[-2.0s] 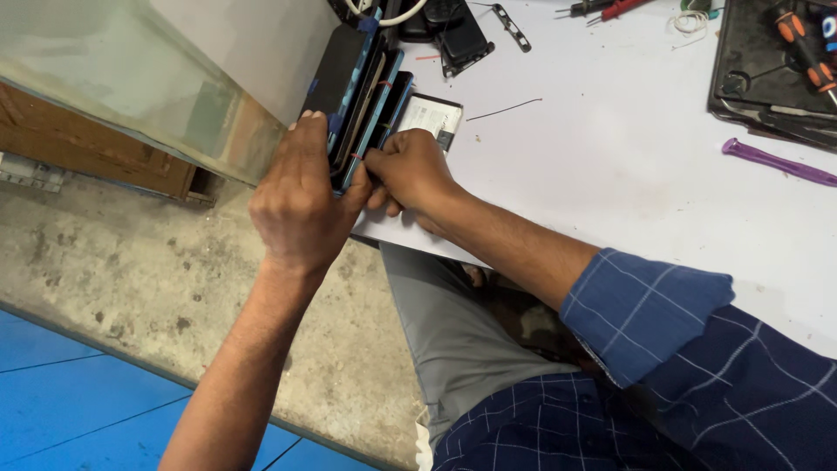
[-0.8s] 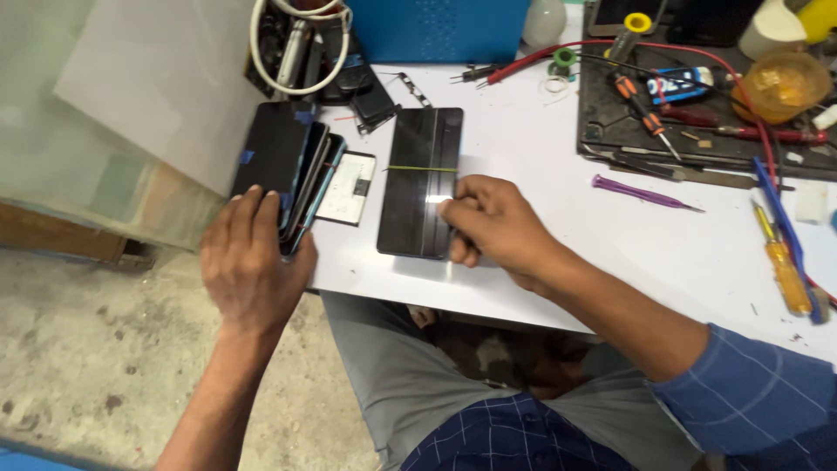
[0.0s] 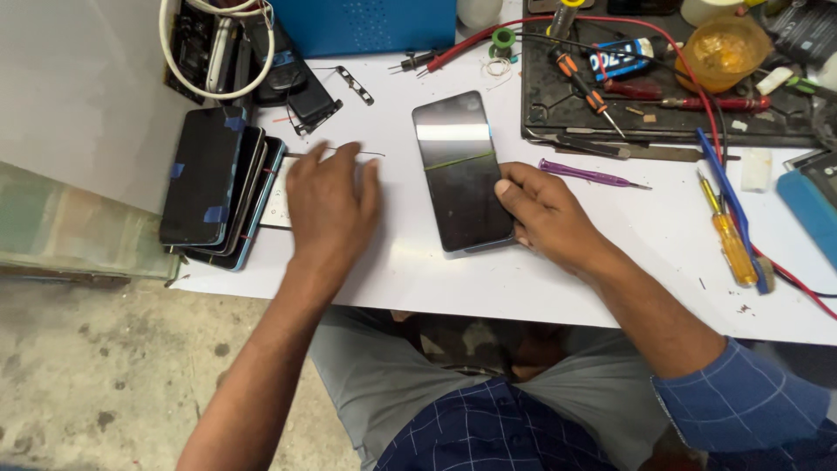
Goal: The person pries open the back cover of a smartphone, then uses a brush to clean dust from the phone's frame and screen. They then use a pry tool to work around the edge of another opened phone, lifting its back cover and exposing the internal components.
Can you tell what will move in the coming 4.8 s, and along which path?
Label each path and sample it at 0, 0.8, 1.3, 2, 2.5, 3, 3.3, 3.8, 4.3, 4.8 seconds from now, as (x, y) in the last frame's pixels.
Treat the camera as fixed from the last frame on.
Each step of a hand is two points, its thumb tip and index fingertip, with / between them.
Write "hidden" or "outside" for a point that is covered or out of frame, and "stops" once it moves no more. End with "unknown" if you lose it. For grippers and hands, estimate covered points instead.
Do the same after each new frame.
blue smartphone with cracked back: (462, 171) (480, 157) (481, 148) (463, 146) (467, 150) (472, 136) (485, 131) (496, 138) (517, 142) (526, 166)
green rubber band: (459, 160) (480, 151) (475, 146) (467, 137) (471, 145) (480, 119) (480, 117) (489, 121) (506, 122) hidden
left hand: (374, 167)/(360, 153) (454, 175)/(467, 172) (481, 129)/(494, 167) (415, 104)/(521, 130) (424, 106)/(522, 141) (448, 113)/(462, 124) (456, 128)/(476, 125) (461, 130)/(483, 138) (462, 129)/(474, 125) (487, 180)/(541, 127)
right hand: (499, 184)/(482, 184) (531, 178)/(507, 177) (517, 191)/(496, 165) (547, 158)/(529, 180) (544, 162)/(530, 185) (542, 165)/(521, 197) (542, 164)/(527, 205) (550, 168)/(545, 187) (547, 180)/(561, 158) (576, 173)/(593, 143)

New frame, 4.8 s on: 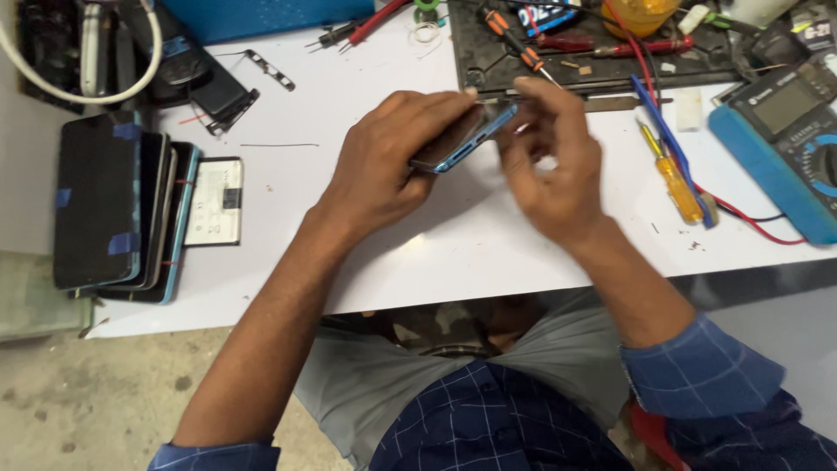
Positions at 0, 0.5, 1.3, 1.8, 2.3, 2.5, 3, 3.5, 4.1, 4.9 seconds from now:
blue smartphone with cracked back: (464, 135) (436, 134) (431, 145) (429, 149) (431, 150) (430, 151) (430, 152) (433, 133) (430, 142) (428, 140)
blue toothbrush: (672, 149) (658, 130) (533, 124) (506, 147) (519, 138) (501, 167) (507, 161) (558, 62) (502, 106) (485, 147)
left hand: (427, 156)/(472, 91) (434, 160)/(446, 88) (430, 171)/(443, 104) (435, 170)/(439, 102) (443, 168)/(439, 102) (444, 168)/(438, 104) (443, 166)/(439, 100) (439, 141)/(433, 83) (443, 153)/(441, 84) (433, 159)/(433, 88)
right hand: (515, 135)/(527, 102) (686, 141)/(695, 135) (545, 149)/(553, 120) (530, 167)/(527, 157) (530, 165)/(536, 154) (524, 181)/(533, 166) (524, 182)/(536, 168) (556, 104)/(563, 82) (522, 126)/(515, 117) (509, 159)/(506, 142)

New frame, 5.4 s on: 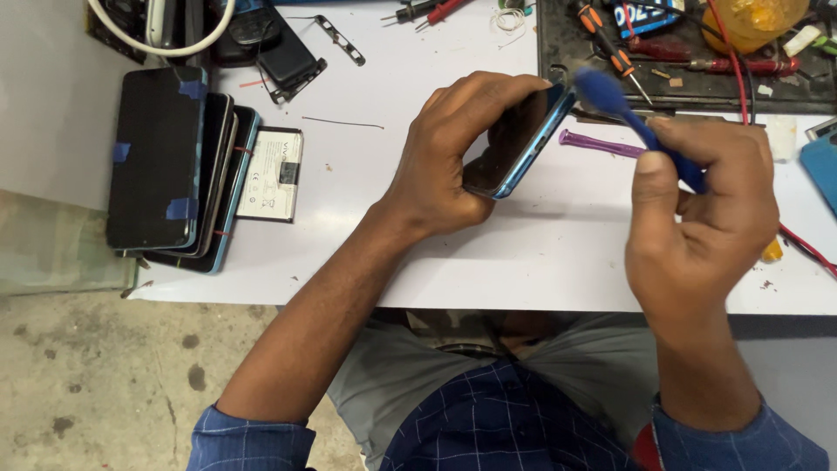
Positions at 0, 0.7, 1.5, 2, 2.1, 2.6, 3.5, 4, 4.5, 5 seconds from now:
blue smartphone with cracked back: (519, 140) (511, 140) (507, 142) (464, 131) (467, 132) (463, 128) (452, 121) (459, 146) (447, 139) (455, 142)
green rubber band: hidden hidden hidden (465, 154) (466, 154) (463, 148) (454, 129) (453, 160) (444, 145) (455, 150)
blue toothbrush: (641, 131) (580, 182) (605, 123) (556, 84) (534, 110) (530, 169) (563, 183) (566, 92) (639, 68) (693, 117)
left hand: (509, 163)/(535, 92) (520, 160)/(532, 92) (517, 147)/(533, 81) (396, 34)/(502, 57) (404, 35)/(504, 54) (403, 37)/(494, 56) (411, 37)/(463, 74) (471, 59)/(496, 123) (478, 79)/(506, 116) (456, 69)/(499, 71)
right hand: (648, 157)/(653, 144) (608, 182)/(609, 167) (619, 140)/(625, 126) (584, 100)/(588, 89) (563, 119)/(563, 110) (549, 178)/(548, 172) (565, 191)/(570, 183) (576, 103)/(580, 100) (662, 108)/(664, 101) (516, 160)/(518, 137)

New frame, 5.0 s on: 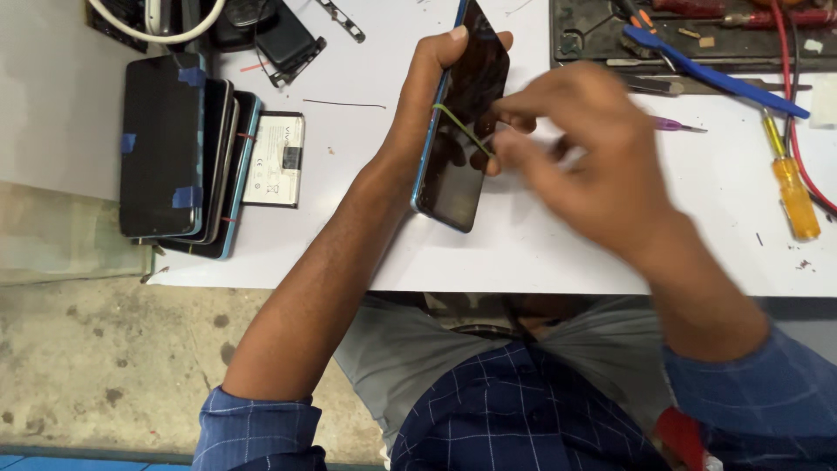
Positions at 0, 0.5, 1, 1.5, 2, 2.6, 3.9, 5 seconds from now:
blue smartphone with cracked back: (462, 118) (470, 124) (484, 137) (467, 143) (444, 87) (458, 49) (502, 46) (533, 56)
green rubber band: (462, 127) (474, 115) (518, 65) (592, 36) outside hidden hidden hidden
left hand: (457, 39)/(509, 39) (492, 53)/(526, 52) (509, 140)/(531, 73) (466, 175)/(548, 72) (436, 66)/(496, 33) (437, 15)/(462, 31) (467, 31)/(477, 45) (476, 46)/(499, 55)
right hand: (525, 135)/(527, 110) (488, 121)/(501, 125) (536, 61)/(550, 72) (614, 7)/(613, 44) (563, 1)/(571, 26) (518, 60)/(511, 79) (545, 61)/(527, 80) (605, 35)/(576, 83)

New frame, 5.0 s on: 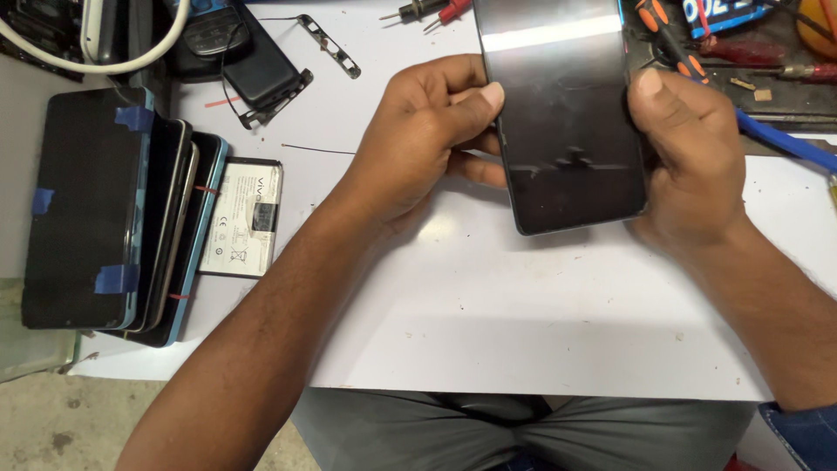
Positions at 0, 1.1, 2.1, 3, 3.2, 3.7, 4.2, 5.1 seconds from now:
blue smartphone with cracked back: (565, 102) (565, 106) (540, 114) (471, 105) (463, 104) (470, 83) (473, 84) (467, 93)
left hand: (498, 88)/(523, 99) (500, 92)/(523, 106) (500, 99)/(508, 79) (470, 64)/(506, 100) (446, 42)/(500, 92) (481, 48)/(472, 83) (490, 63)/(464, 72) (455, 44)/(498, 76)
right hand: (655, 83)/(613, 135) (659, 83)/(625, 148) (602, 134)/(598, 178) (539, 202)/(534, 172) (547, 193)/(546, 165) (543, 203)/(545, 153) (541, 198)/(540, 161) (581, 152)/(579, 142)

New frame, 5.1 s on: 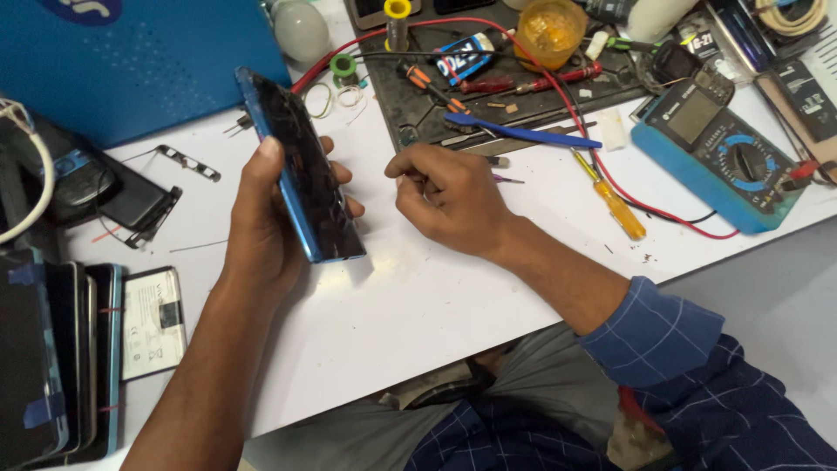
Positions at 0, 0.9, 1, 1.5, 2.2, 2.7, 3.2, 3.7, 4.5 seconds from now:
blue smartphone with cracked back: (298, 167) (306, 174) (305, 175) (308, 176) (307, 179) (339, 185) (345, 173) (290, 150) (330, 179)
thin dark pry card: hidden hidden hidden hidden hidden hidden outside (402, 121) (405, 147)
left hand: (265, 144)/(326, 145) (279, 158)/(323, 148) (280, 158)/(323, 149) (287, 160)/(324, 154) (283, 162)/(322, 155) (313, 161)/(354, 154) (305, 147)/(359, 142) (272, 135)/(291, 119) (324, 172)/(332, 151)
right hand: (403, 181)/(398, 175) (382, 189)/(394, 191) (382, 190)/(394, 193) (397, 164)/(400, 162) (597, 16)/outside (578, 16)/(571, 0) outside (419, 124)/(416, 124) (426, 152)/(421, 138)

